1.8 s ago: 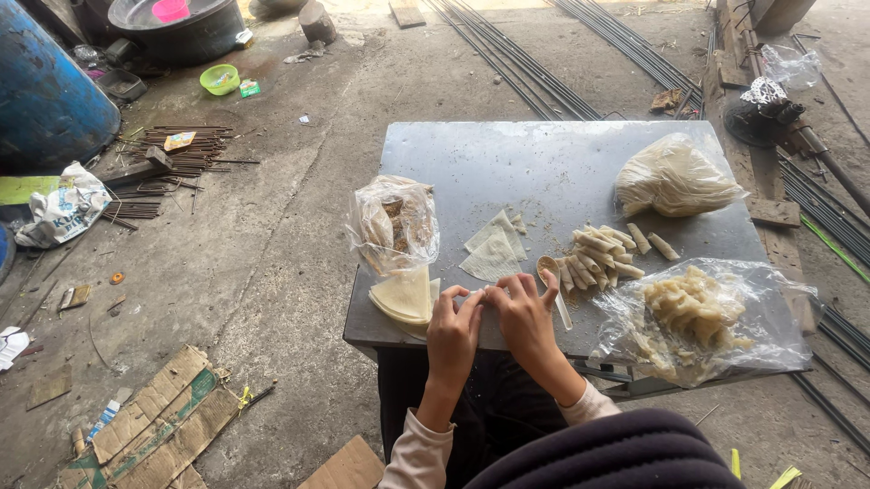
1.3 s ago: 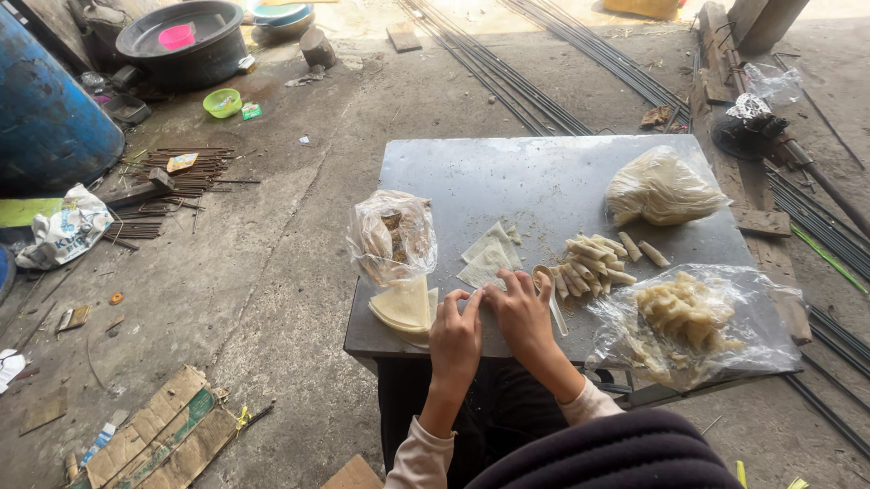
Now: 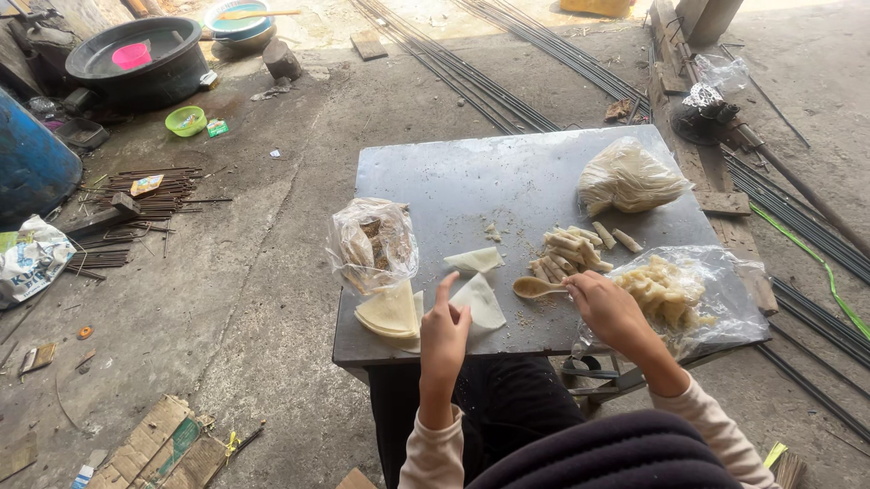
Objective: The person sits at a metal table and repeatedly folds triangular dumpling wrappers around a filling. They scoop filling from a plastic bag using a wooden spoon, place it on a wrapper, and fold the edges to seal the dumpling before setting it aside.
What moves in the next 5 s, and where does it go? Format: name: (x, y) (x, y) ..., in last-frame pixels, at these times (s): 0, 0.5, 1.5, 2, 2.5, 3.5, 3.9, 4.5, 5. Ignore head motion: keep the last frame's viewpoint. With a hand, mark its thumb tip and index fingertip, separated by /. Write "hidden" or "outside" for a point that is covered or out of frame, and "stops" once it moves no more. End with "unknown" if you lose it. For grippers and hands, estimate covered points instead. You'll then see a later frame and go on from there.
small wooden spoon: (541, 288) (403, 229) (491, 313) (500, 321) (498, 323) (533, 309) stops
triangular dumpling wrapper: (478, 304) (474, 327) (473, 324) (476, 330) (477, 328) (478, 327) (472, 321) (471, 310) (470, 306)
left hand: (466, 308)/(455, 280) (465, 348)/(462, 329) (470, 347)/(466, 340) (471, 351)/(467, 343) (471, 350)/(466, 344) (465, 352)/(469, 333) (466, 341)/(466, 333) (468, 332)/(465, 323) (467, 322)/(466, 317)
right hand: (571, 288)/(569, 285) (419, 220)/(428, 235) (514, 308)/(511, 304) (523, 320)/(521, 316) (520, 319)/(518, 316) (506, 353)/(501, 334) (481, 356)/(476, 332) (473, 334)/(476, 321) (481, 327)/(475, 317)

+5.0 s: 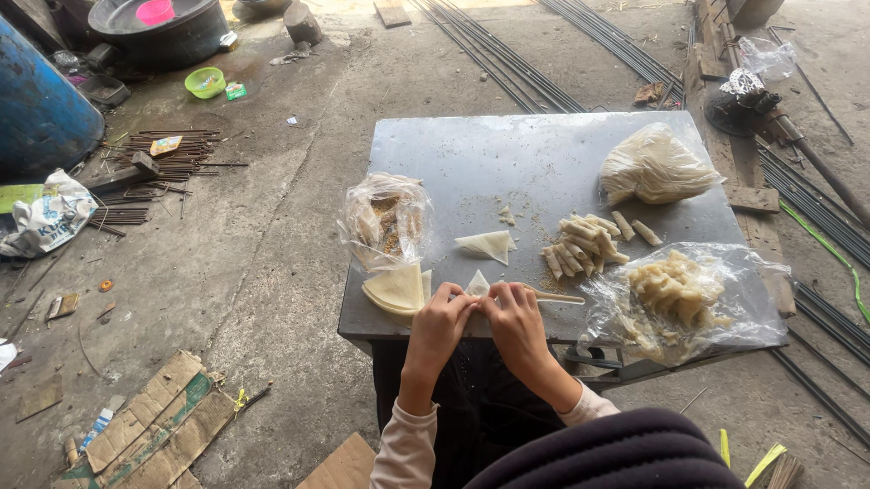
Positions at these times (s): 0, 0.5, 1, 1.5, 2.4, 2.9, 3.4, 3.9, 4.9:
small wooden spoon: (545, 296) (545, 296) (545, 296) (545, 296) (545, 296) (545, 296) (545, 296) (546, 307) (588, 324)
triangular dumpling wrapper: (477, 291) (474, 290) (475, 287) (475, 285) (471, 276) (469, 270) (617, 237) hidden hidden
triangular dumpling wrapper: (487, 244) (487, 244) (487, 244) (487, 244) (487, 244) (487, 244) (491, 249) (502, 248) (517, 280)
left hand: (473, 306)/(472, 301) (470, 300)/(467, 297) (469, 296)/(466, 291) (470, 291)/(465, 286) (467, 288)/(462, 272) (466, 284)/(461, 269) (480, 259)/(480, 245) (508, 272)/(497, 257) (501, 270)/(496, 269)
right hand: (488, 312)/(481, 302) (485, 305)/(477, 292) (482, 301)/(475, 293) (484, 295)/(475, 286) (480, 282)/(474, 271) (480, 273)/(477, 261) (614, 242)/(628, 233) (554, 301)/(559, 297) (600, 326)/(600, 324)

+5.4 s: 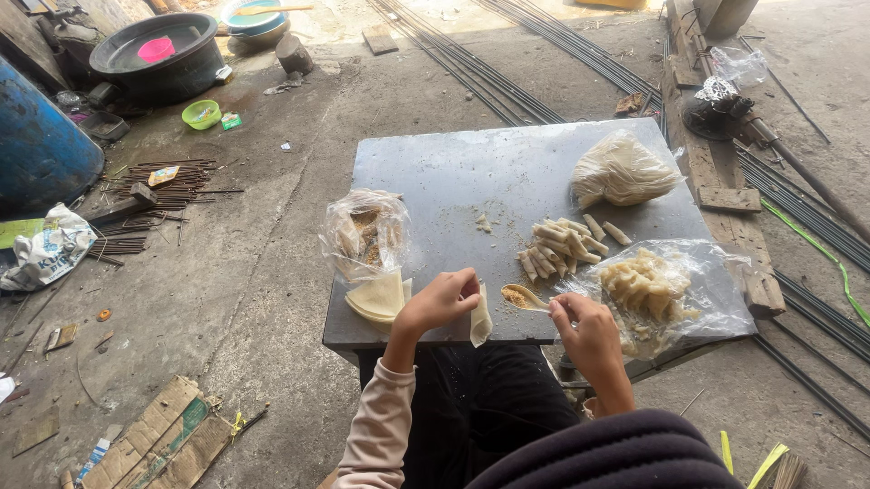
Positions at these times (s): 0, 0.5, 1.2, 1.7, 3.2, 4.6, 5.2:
small wooden spoon: (530, 302) (515, 301) (513, 312) (517, 311) (478, 307) (524, 295) (524, 295)
triangular dumpling wrapper: (480, 315) (481, 320) (469, 289) (463, 289) (459, 305) (449, 301) (450, 302)
left hand: (477, 297)/(474, 292) (484, 301)/(478, 297) (456, 271)/(459, 261) (471, 315)/(468, 293) (442, 329)/(440, 321) (446, 320)/(444, 312) (447, 318)/(446, 309)
right hand: (553, 306)/(555, 305) (534, 301)/(537, 299) (531, 307)/(534, 307) (537, 308)/(541, 307) (497, 313)/(492, 301) (457, 318)/(460, 314) (457, 313)/(459, 310)

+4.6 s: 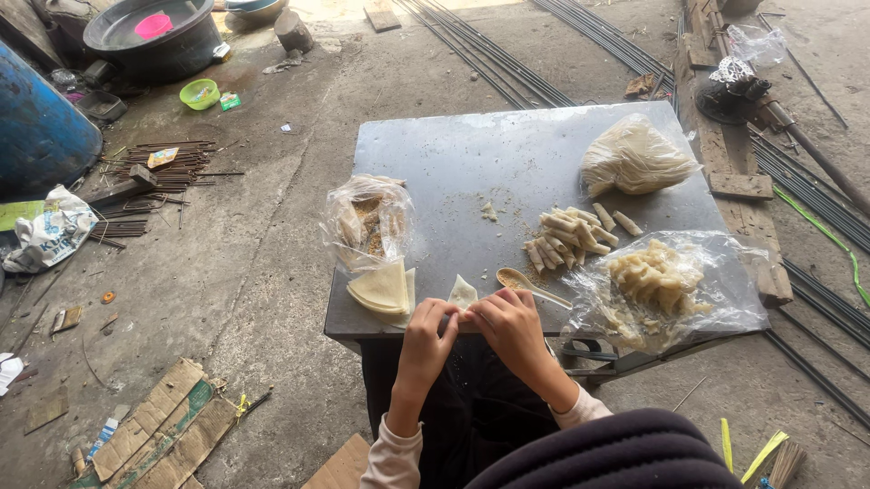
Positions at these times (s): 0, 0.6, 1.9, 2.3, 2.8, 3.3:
right hand: (469, 316)/(473, 311) (470, 311)/(472, 308) (465, 315)/(461, 307) (463, 306)/(462, 301) (470, 314)/(468, 310) (471, 303)/(462, 295)

